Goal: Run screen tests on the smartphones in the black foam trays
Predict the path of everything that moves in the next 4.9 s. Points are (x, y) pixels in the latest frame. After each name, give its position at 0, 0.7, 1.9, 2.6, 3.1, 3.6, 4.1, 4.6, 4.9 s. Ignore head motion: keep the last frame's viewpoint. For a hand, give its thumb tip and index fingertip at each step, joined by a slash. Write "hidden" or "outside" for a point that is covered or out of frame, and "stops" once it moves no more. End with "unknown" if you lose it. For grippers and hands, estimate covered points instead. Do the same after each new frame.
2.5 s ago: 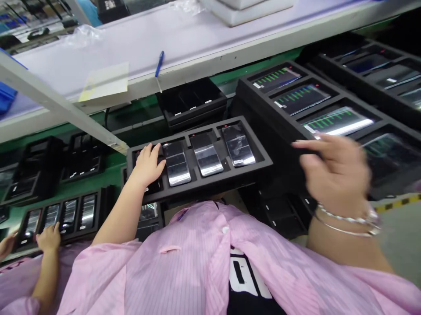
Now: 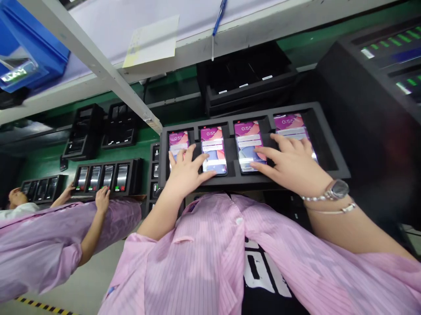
left hand: (212, 169)/(206, 153) (213, 166)/(205, 149) (204, 149)/(179, 117) (216, 165)/(204, 145) (204, 162)/(188, 139) (185, 163)/(174, 154) (198, 169)/(182, 148) (224, 172)/(215, 157) (224, 172)/(216, 156)
right hand: (251, 161)/(255, 148) (251, 164)/(252, 149) (279, 147)/(287, 117) (242, 166)/(248, 140) (257, 160)/(267, 135) (280, 162)/(302, 130) (282, 167)/(300, 142) (255, 171)/(268, 147) (254, 171)/(269, 145)

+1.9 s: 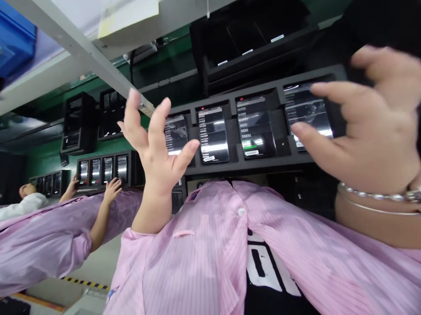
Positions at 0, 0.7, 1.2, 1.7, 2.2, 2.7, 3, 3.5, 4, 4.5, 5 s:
left hand: (201, 136)/(170, 99) (216, 152)/(202, 131) (203, 150)/(184, 125) (183, 152)/(171, 143) (196, 158)/(178, 136) (224, 159)/(215, 144) (225, 160)/(216, 143) (197, 163)/(184, 144) (184, 162)/(178, 148) (181, 162)/(173, 147) (178, 166)/(162, 151)
right hand: (289, 128)/(300, 90) (244, 151)/(251, 123) (261, 144)/(272, 115) (287, 144)/(314, 106) (289, 150)/(312, 120) (258, 157)/(273, 129) (257, 157)/(274, 126) (258, 158)/(265, 135) (318, 149)/(337, 124) (302, 65)/(306, 26) (192, 4)/outside

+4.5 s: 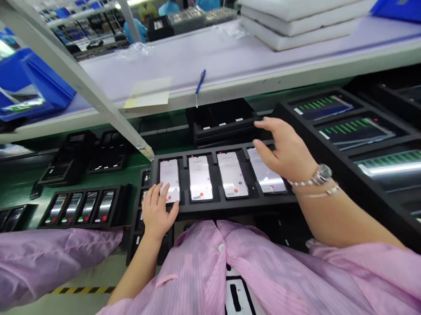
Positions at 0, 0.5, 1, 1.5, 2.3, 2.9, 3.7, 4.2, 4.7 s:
blue pen: (200, 83) (200, 91) (254, 239) (414, 243) (330, 188) (317, 186) (272, 189) (233, 197) (220, 202)
blue pen cap: (203, 75) (203, 80) (220, 234) (195, 215) (164, 189) (167, 190) (169, 195) (172, 199) (172, 202)
left hand: (175, 199)/(169, 185) (172, 203)/(159, 187) (221, 230)/(220, 219) (199, 215)/(197, 214) (174, 192)/(167, 186) (178, 193)/(168, 188) (179, 197)/(171, 192) (181, 201)/(174, 197) (180, 204)/(174, 201)
right hand: (256, 142)/(254, 123) (192, 99)/(193, 91) (246, 256)/(236, 256) (367, 221)/(352, 219) (304, 180)/(319, 188) (295, 180)/(310, 186) (256, 188)/(267, 193) (219, 194)/(228, 200) (202, 197)/(212, 202)

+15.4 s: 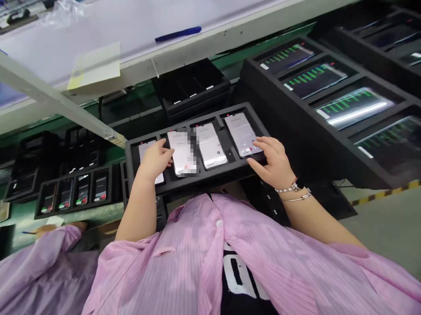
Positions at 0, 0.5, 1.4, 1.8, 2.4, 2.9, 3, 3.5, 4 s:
left hand: (172, 152)/(167, 141) (198, 177)/(190, 164) (189, 183)/(178, 168) (165, 185)/(159, 175) (197, 186)/(189, 171) (159, 190)/(150, 181) (159, 190)/(152, 182) (158, 190)/(144, 177) (159, 188)/(146, 176)
right hand: (249, 159)/(252, 144) (248, 161)/(253, 145) (246, 163)/(254, 147) (246, 159)/(254, 147) (213, 179)/(218, 162) (246, 171)/(264, 145) (245, 172)/(259, 148) (244, 170)/(261, 143) (240, 172)/(264, 141)

